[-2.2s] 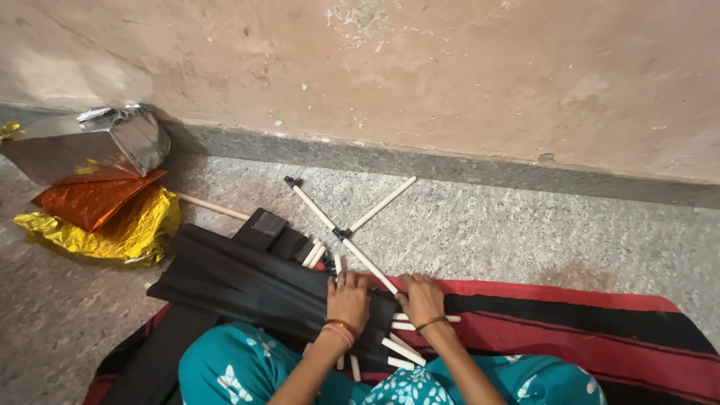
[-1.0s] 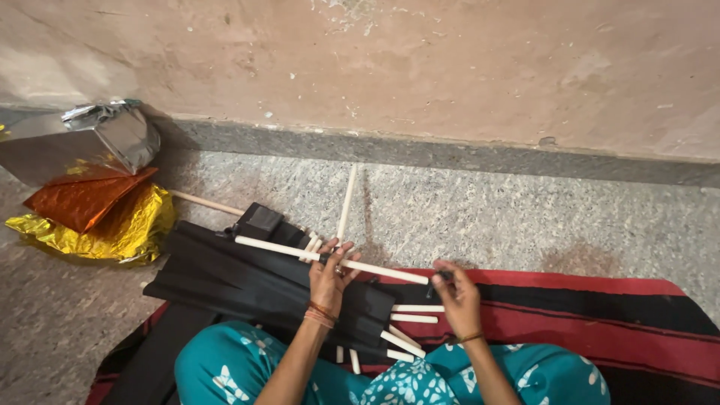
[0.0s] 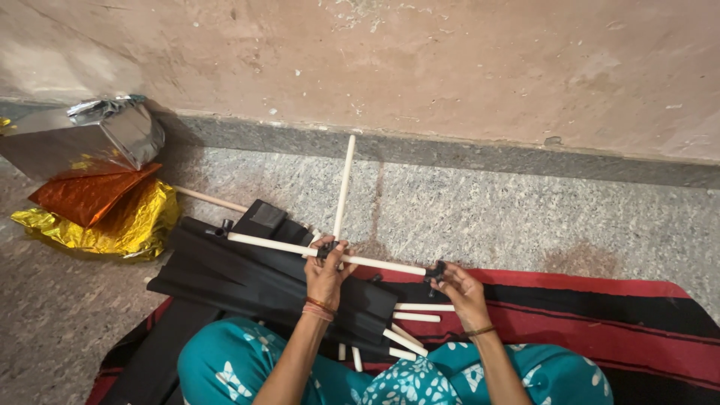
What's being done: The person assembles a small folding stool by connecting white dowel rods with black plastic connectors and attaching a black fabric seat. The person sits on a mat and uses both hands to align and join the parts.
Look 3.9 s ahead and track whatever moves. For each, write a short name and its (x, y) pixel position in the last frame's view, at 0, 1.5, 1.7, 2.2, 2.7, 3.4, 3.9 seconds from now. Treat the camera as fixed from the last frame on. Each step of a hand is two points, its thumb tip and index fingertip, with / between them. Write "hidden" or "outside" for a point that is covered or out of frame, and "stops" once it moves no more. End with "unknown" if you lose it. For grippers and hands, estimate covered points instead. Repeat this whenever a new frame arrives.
white dowel rod: (272, 244) (288, 239) (286, 241) (286, 239) (281, 245) (280, 241) (275, 247)
white dowel rod: (344, 187) (381, 177) (380, 174) (372, 175) (356, 177) (369, 168) (345, 184)
black plastic connector: (435, 273) (439, 287) (437, 284) (443, 284) (444, 273) (442, 275) (437, 271)
black plastic connector: (328, 251) (348, 253) (348, 253) (345, 250) (339, 250) (341, 250) (328, 252)
black plastic connector: (222, 231) (232, 219) (230, 223) (231, 221) (228, 232) (224, 226) (224, 238)
left hand: (338, 247)/(331, 239) (361, 260)/(356, 247) (361, 261)/(355, 245) (356, 255)/(351, 241) (347, 250)/(342, 238) (353, 254)/(345, 239) (338, 247)/(332, 237)
right hand: (440, 282)/(439, 265) (441, 277)/(436, 286) (444, 277)/(436, 285) (446, 275)/(440, 270) (452, 270)/(454, 257) (445, 274)/(436, 268) (439, 278)/(442, 260)

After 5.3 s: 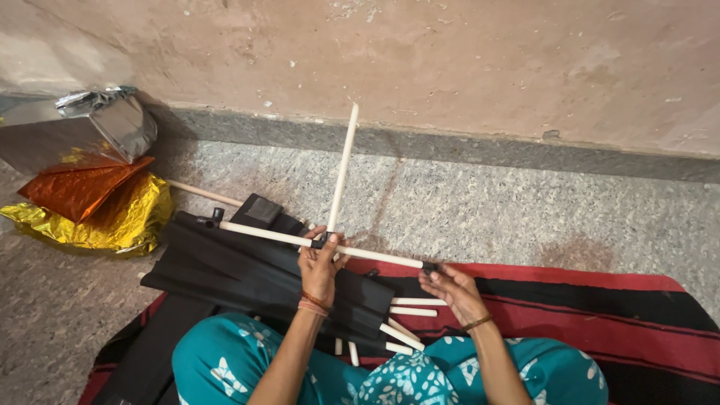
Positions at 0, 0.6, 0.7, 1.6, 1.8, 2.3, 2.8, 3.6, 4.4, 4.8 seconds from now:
white dowel rod: (380, 256) (381, 258) (387, 262) (383, 252) (386, 260) (376, 250) (378, 308) (344, 307) (325, 248) (285, 275)
white dowel rod: (266, 234) (267, 234) (274, 229) (269, 239) (275, 231) (261, 242) (324, 209) (355, 187) (405, 203) (358, 223)
white dowel rod: (343, 168) (348, 169) (363, 166) (341, 167) (360, 166) (328, 178) (429, 212) (425, 250) (401, 269) (381, 311)
black plastic connector: (322, 242) (325, 242) (332, 241) (326, 241) (332, 242) (315, 246) (351, 256) (352, 242) (374, 222) (334, 241)
black plastic connector: (213, 219) (213, 218) (219, 210) (215, 229) (219, 214) (209, 235) (302, 166) (362, 133) (435, 186) (382, 210)
left hand: (332, 238)/(325, 229) (336, 241)/(328, 230) (343, 244)/(335, 229) (335, 239)/(328, 231) (341, 243)/(334, 231) (320, 235)/(318, 231) (349, 249)/(362, 240) (359, 247)/(355, 231) (359, 256)/(358, 246) (345, 241)/(338, 224)
right hand: (435, 275)/(429, 268) (446, 267)/(440, 266) (447, 263)/(436, 275) (453, 262)/(446, 260) (447, 262)/(435, 275) (427, 285)/(432, 261) (457, 259)/(440, 253) (470, 262)/(485, 249) (412, 283)/(403, 287) (382, 306)/(364, 304)

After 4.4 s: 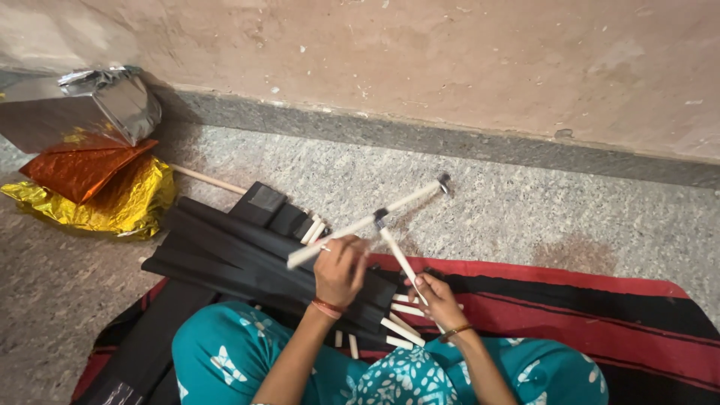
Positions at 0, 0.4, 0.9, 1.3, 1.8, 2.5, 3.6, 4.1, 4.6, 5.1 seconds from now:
white dowel rod: (330, 241) (288, 266) (282, 268) (288, 279) (277, 275) (267, 274) (284, 230) (280, 229) (278, 239) (286, 224)
white dowel rod: (412, 198) (365, 217) (372, 207) (361, 205) (358, 196) (343, 210) (397, 260) (395, 260) (390, 256) (399, 269)
white dowel rod: (405, 264) (383, 306) (379, 298) (385, 276) (379, 279) (396, 328) (408, 259) stops
black plastic connector: (380, 216) (339, 234) (339, 232) (336, 233) (329, 227) (317, 233) (346, 249) (345, 249) (334, 249) (349, 250)
black plastic connector: (443, 182) (389, 204) (405, 190) (386, 182) (387, 172) (369, 190) (443, 276) (437, 275) (444, 265) (443, 284)
left hand: (365, 250)/(365, 240) (351, 234)/(344, 217) (328, 228)/(341, 225) (329, 229)/(339, 228) (320, 226)/(329, 220) (309, 227)/(319, 228) (339, 228)/(351, 247) (335, 227)/(350, 247) (322, 229)/(338, 247) (340, 229)/(353, 250)
right hand: (416, 280)/(406, 283) (385, 301)/(367, 298) (387, 304)/(372, 305) (399, 293)/(396, 275) (408, 294)/(394, 300) (430, 282)/(425, 280) (451, 261)/(444, 275) (441, 270)/(434, 267) (433, 276)/(447, 251) (444, 266)/(427, 283)

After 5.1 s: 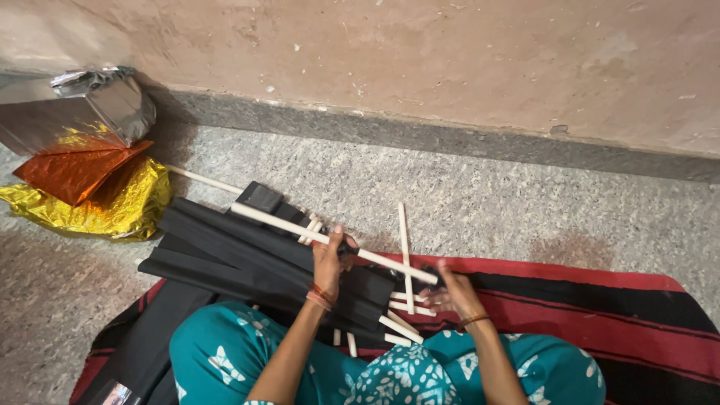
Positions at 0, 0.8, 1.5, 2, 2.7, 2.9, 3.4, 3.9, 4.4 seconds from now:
white dowel rod: (283, 224) (274, 229) (292, 215) (324, 207) (317, 213) (314, 216) (322, 211) (328, 206) (320, 212)
white dowel rod: (397, 267) (383, 254) (396, 274) (398, 277) (397, 284) (399, 281) (405, 276) (406, 274) (401, 286)
black plastic connector: (347, 249) (336, 244) (346, 246) (368, 247) (364, 250) (361, 250) (369, 249) (372, 244) (366, 252)
black plastic connector: (441, 281) (449, 268) hidden hidden hidden hidden hidden hidden hidden
left hand: (337, 228)/(351, 248) (332, 228)/(333, 239) (332, 229)/(350, 244) (355, 240)/(368, 237) (339, 238)/(343, 226) (338, 238)/(340, 228) (352, 241)/(352, 228) (364, 245)/(366, 232) (353, 240)/(358, 232)
right hand: (442, 264)/(425, 281) (435, 274)/(437, 265) (445, 266)/(436, 264) (409, 285)/(399, 285) (404, 288)/(391, 291) (401, 287)/(396, 277) (404, 283)/(406, 271) (411, 280)/(411, 272) (407, 288)/(394, 294)

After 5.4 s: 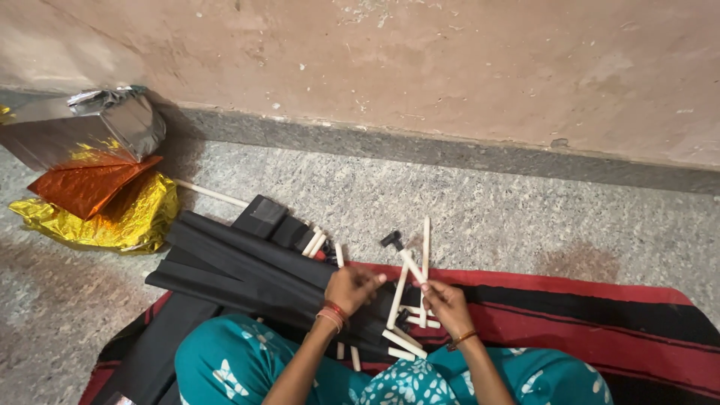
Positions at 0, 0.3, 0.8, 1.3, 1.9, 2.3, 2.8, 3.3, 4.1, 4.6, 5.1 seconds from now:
white dowel rod: (419, 275) (403, 288) (406, 298) (404, 290) (401, 297) (394, 299) (396, 296) (406, 292) (400, 292) (383, 304) (400, 287)
black plastic connector: (393, 241) (374, 253) (374, 264) (369, 259) (369, 262) (363, 273) (361, 275) (377, 260) (370, 259) (364, 261) (347, 264)
left hand: (384, 277)/(377, 278) (373, 262)/(370, 246) (371, 262)/(376, 242) (370, 257)/(371, 246) (364, 253)/(376, 240) (360, 252)/(363, 273) (359, 254)/(362, 275) (375, 262)/(378, 250) (362, 248)/(369, 265) (363, 256)/(373, 245) (348, 251)/(354, 251)
right hand: (424, 287)/(416, 285) (413, 295)/(398, 302) (417, 299)/(401, 317) (412, 296)/(403, 303) (416, 301)/(402, 312) (399, 302)/(393, 319) (399, 304)/(406, 298) (413, 296)/(421, 323) (404, 296)/(413, 315) (396, 308)/(404, 337) (405, 300)/(417, 305)

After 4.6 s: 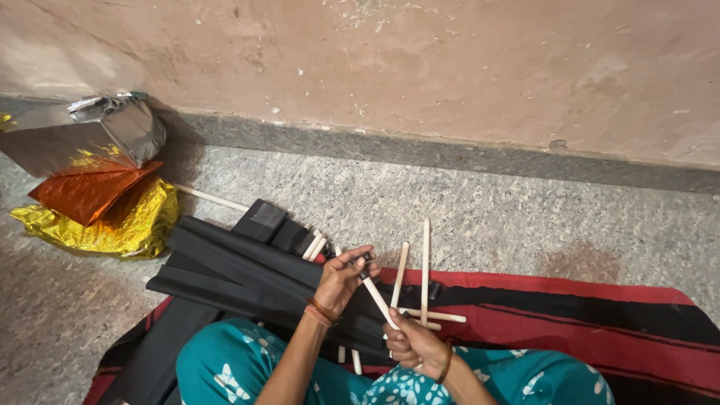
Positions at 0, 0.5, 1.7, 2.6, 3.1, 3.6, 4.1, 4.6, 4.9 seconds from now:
white dowel rod: (382, 307) (400, 290) (413, 313) hidden hidden hidden hidden hidden hidden
black plastic connector: (363, 264) (346, 267) (376, 299) hidden hidden hidden hidden hidden hidden
black fabric seat with rods: (270, 283) (270, 283) (270, 283) (281, 266) (281, 266) (282, 260) (286, 262) (294, 250) (283, 224)
left hand: (363, 259)/(372, 248) (348, 254)/(353, 254) (386, 319)/(378, 309) (363, 301)/(376, 280) (363, 289)/(376, 275) (354, 289)/(366, 271) (361, 286)/(373, 269) (366, 288)/(382, 269) (374, 276)/(384, 247)
right hand: (396, 311)/(404, 339) (405, 303)/(417, 308) (423, 312)/(424, 291) (429, 308)/(422, 290) (446, 296)/(439, 289) (439, 310)/(431, 291) (417, 292)/(422, 276) (409, 299)/(417, 287) (417, 290)/(424, 286)

